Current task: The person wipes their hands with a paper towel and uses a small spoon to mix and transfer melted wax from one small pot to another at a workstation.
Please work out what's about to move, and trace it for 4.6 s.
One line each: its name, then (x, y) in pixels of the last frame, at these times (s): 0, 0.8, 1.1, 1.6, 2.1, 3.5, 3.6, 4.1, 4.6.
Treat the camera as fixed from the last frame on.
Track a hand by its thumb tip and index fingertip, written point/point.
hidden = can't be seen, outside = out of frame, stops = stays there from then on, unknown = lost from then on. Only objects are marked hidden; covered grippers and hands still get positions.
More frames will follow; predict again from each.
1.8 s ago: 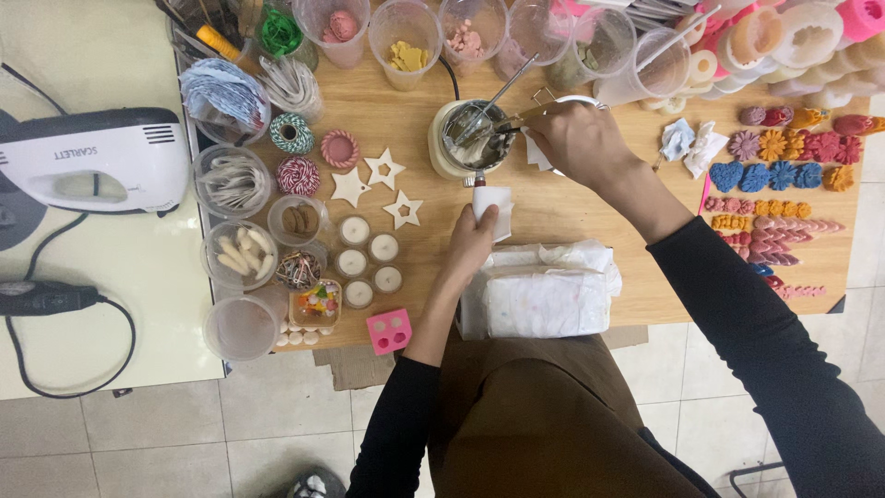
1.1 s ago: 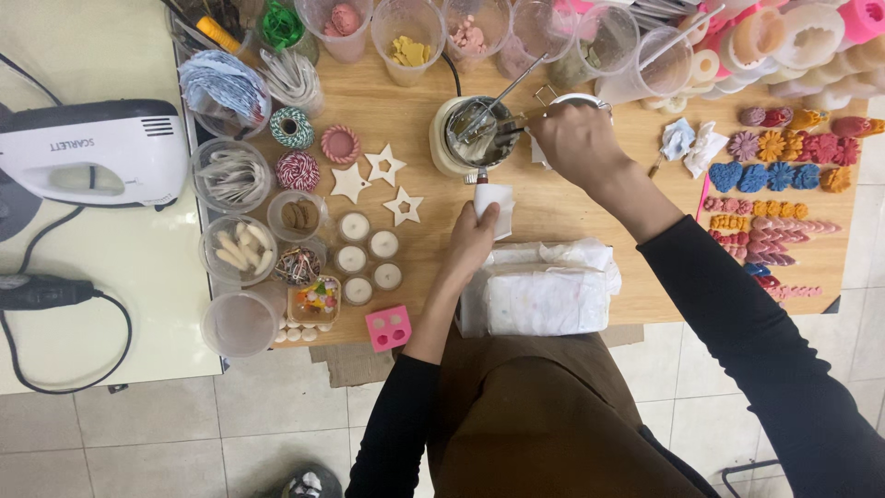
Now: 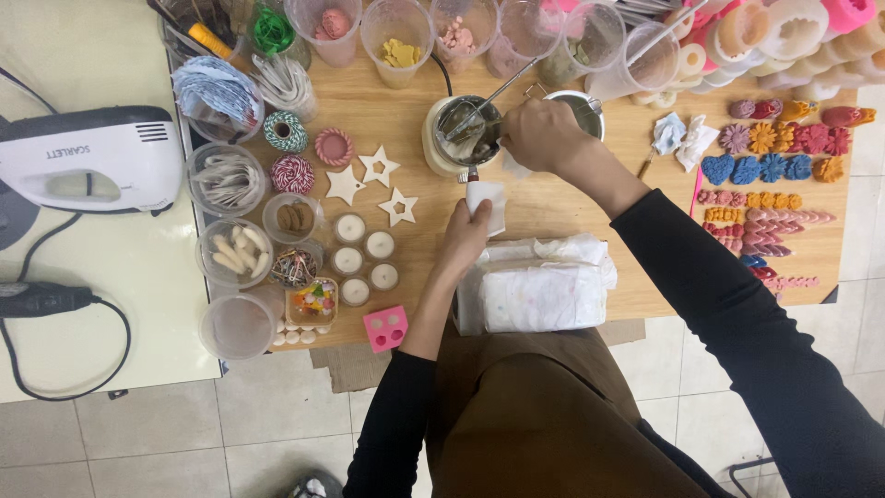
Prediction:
small dark-handled spoon: (489, 126) (492, 123) (484, 126) (465, 135) (459, 141) (485, 138) (491, 135) (503, 134) (500, 145)
white paper towel: (516, 165) (509, 163) (506, 163) hidden hidden (511, 165) (521, 155) (532, 157) (523, 167)
right hand: (510, 139)/(519, 136) (518, 131)/(525, 133) (508, 138)/(518, 141) (491, 133)/(496, 132) (486, 146)/(490, 145) (514, 140)/(521, 141) (512, 135)/(528, 136) (523, 138)/(535, 131) (516, 144)/(524, 144)

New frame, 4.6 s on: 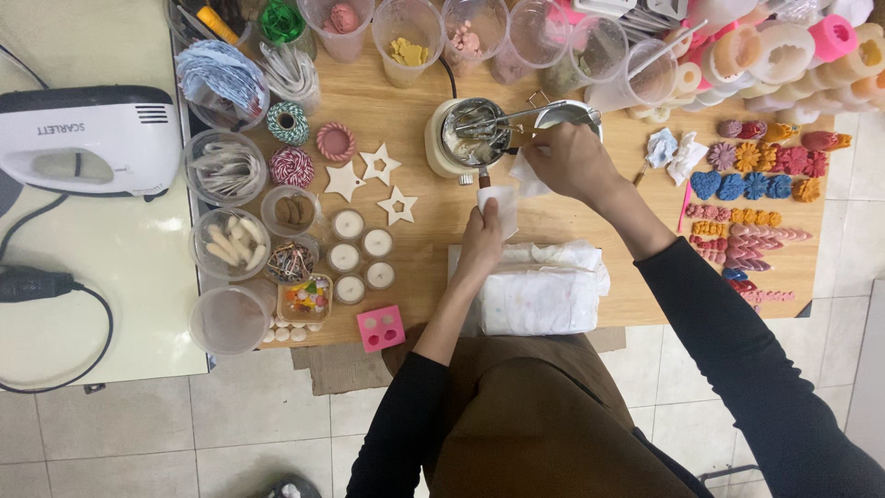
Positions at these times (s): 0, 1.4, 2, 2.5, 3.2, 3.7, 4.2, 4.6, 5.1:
white paper towel: (528, 173) (540, 142) (524, 149) (525, 153) (541, 159) (538, 161) (533, 160) stops
right hand: (523, 150)/(529, 150) (523, 124)/(522, 115) (512, 132)/(518, 128) (528, 137)/(533, 136) (527, 142)/(520, 133) (531, 150)/(527, 134) (542, 156)/(523, 136) stops

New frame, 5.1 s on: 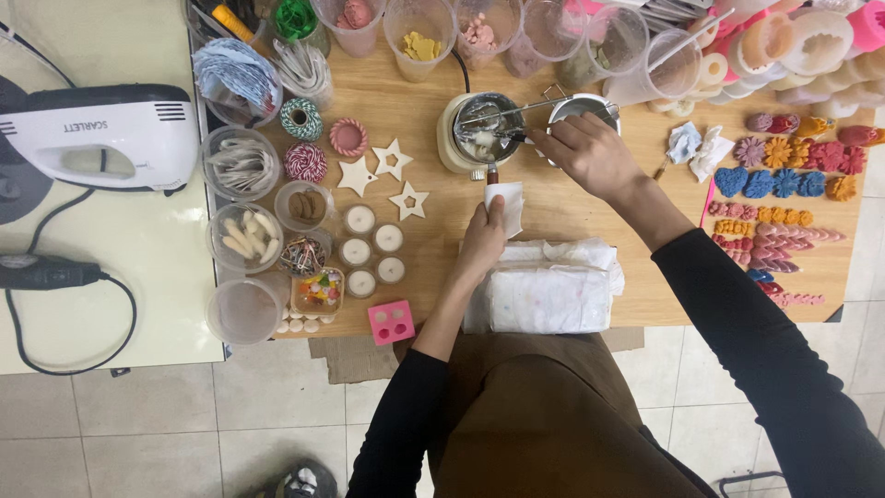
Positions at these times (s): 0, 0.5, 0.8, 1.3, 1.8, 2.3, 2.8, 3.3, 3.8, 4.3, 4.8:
small dark-handled spoon: (510, 136) (499, 138) (496, 140) (520, 139) (506, 137) (514, 137) (503, 133) (523, 140) (535, 140) (534, 145) (531, 148)
white paper towel: (506, 208) (504, 207) (504, 209) (503, 206) (503, 207) (506, 208) (506, 207) (505, 207) (464, 257) (463, 199) (450, 207)
white paper towel: (543, 154) (547, 155) (549, 156) (552, 157) (524, 164) (531, 164) (525, 161) (541, 169) (555, 162) stops
left hand: (499, 198)/(506, 217) (497, 198)/(505, 215) (497, 197)/(503, 216) (498, 196)/(504, 214) (499, 198)/(506, 211) (500, 198)/(506, 213) (500, 198)/(506, 211) (499, 199)/(505, 212) (457, 221)/(461, 251) (464, 201)/(471, 208) (446, 215)/(450, 199)
right hand: (553, 152)/(533, 131) (536, 152)/(516, 133) (521, 151)/(516, 137) (549, 139)/(551, 129) (522, 133)/(528, 133) (525, 131)/(531, 126) (516, 132)/(523, 128) (535, 140)/(538, 134) (551, 139)/(554, 136) (552, 146)/(554, 136) (550, 149)/(556, 140)

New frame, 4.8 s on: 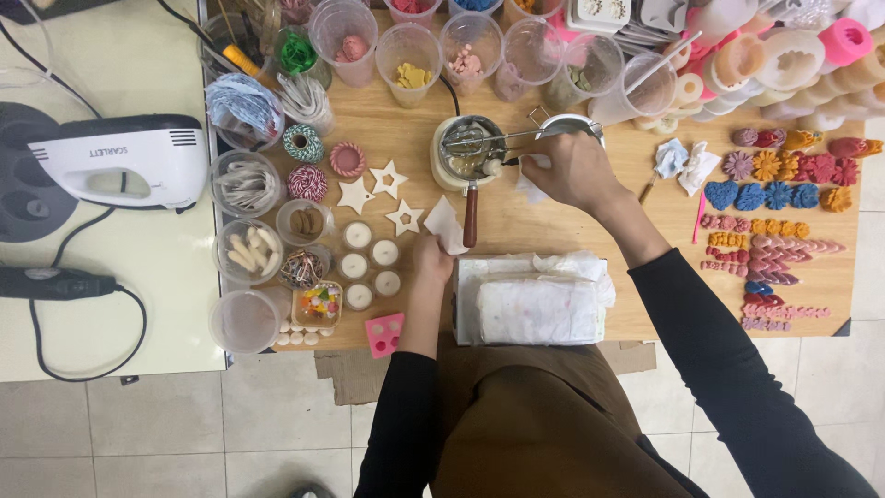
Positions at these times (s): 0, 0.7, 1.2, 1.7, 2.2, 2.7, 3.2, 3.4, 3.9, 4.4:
small dark-handled spoon: (507, 163) (500, 168) (499, 167) (490, 153) (490, 157) (493, 165) stops
white paper towel: (445, 224) (460, 220) (451, 207) (453, 209) (453, 220) (450, 219) (451, 220) (449, 217) (435, 216) (437, 215)
white paper towel: (534, 178) (528, 183) (528, 185) (516, 173) (499, 180) hidden hidden hidden hidden hidden
left hand: (442, 232)/(445, 217) (458, 218)/(464, 216) (452, 216)/(460, 220) (450, 225)/(442, 217) (452, 235)/(451, 230) (453, 235)/(459, 234) (455, 229)/(461, 234) (456, 224)/(463, 226) (448, 226)/(452, 223) (447, 224)/(458, 226)
right hand: (526, 164)/(532, 156) (520, 168)/(523, 159) (520, 167)/(522, 157) (511, 153)/(515, 144) (508, 181)/(509, 166) (513, 192)/(511, 175) stops

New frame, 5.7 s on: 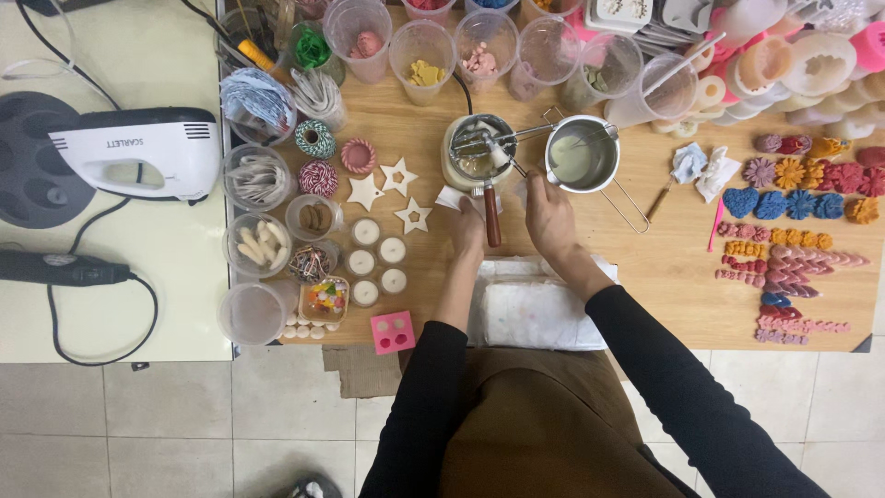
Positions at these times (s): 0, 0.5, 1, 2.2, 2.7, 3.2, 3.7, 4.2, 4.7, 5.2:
white paper towel: (454, 199) (463, 190) (467, 189) (465, 219) (437, 225) (427, 217) (466, 214) (492, 207) (494, 201) (500, 202)
left hand: (465, 198)/(468, 199) (464, 197)/(474, 196) (471, 192)/(481, 191) (453, 215)/(464, 208) (428, 191)/(429, 193) (406, 197)/(409, 187) (436, 196)/(445, 190) (480, 197)/(493, 204) (486, 190)/(499, 202) (491, 191)/(506, 200)

